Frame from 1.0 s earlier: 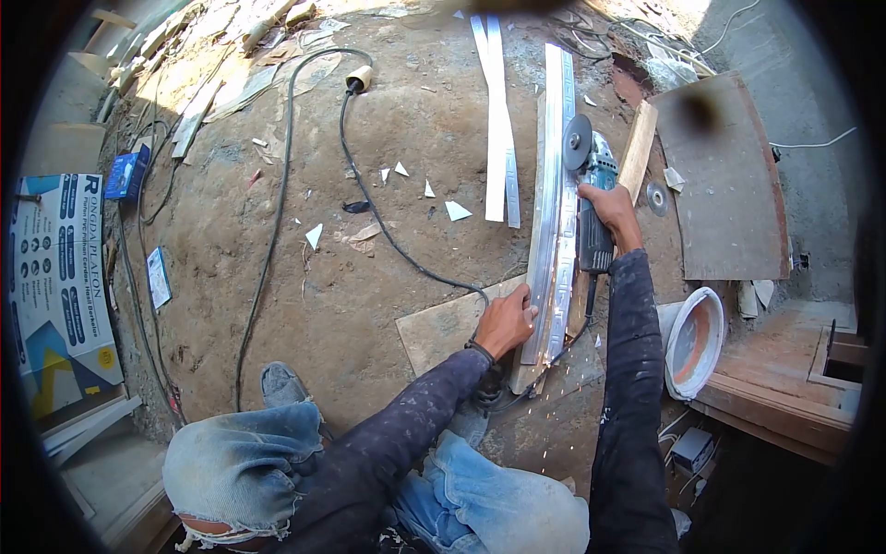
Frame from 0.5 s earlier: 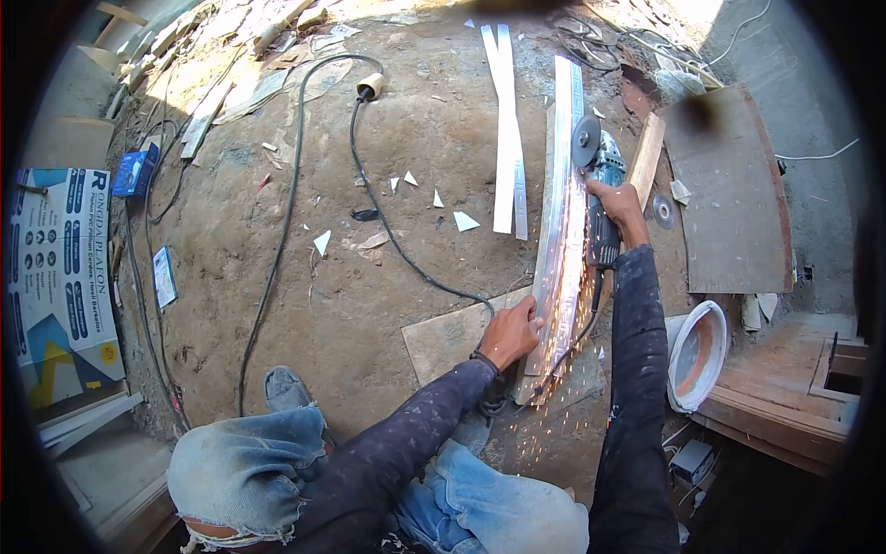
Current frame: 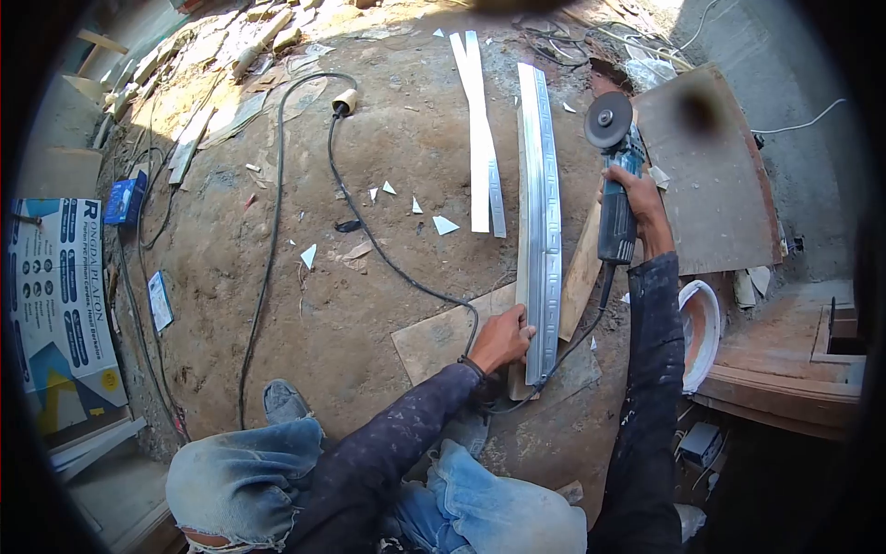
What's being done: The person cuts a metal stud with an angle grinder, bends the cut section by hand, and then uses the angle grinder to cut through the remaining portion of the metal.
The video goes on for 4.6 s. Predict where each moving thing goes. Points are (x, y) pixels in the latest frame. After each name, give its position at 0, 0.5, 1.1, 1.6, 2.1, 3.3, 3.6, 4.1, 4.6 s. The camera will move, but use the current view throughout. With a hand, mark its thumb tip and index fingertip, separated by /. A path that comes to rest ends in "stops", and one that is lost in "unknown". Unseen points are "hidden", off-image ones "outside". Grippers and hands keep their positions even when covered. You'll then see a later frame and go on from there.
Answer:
teal angle grinder: (619, 177) (637, 283) (604, 313) (588, 303) (593, 305) (577, 300) (577, 299) (577, 294) (577, 287)
silver metal stud channel: (544, 226) (536, 298) stops
left hand: (530, 326)/(519, 322) (509, 388)/(494, 383) (536, 290)/(517, 289) (526, 295)/(513, 296) (526, 298)/(516, 297) (526, 300)/(517, 280) (526, 300)/(517, 280) (527, 302)/(519, 276) (527, 303)/(522, 255)
right hand: (606, 167)/(607, 180) (628, 278)/(622, 280) (592, 311)/(596, 302) (574, 302)/(584, 291) (579, 307)/(591, 292) (562, 301)/(581, 284) (561, 300)/(581, 283) (561, 296)/(580, 279) (561, 289)/(578, 272)

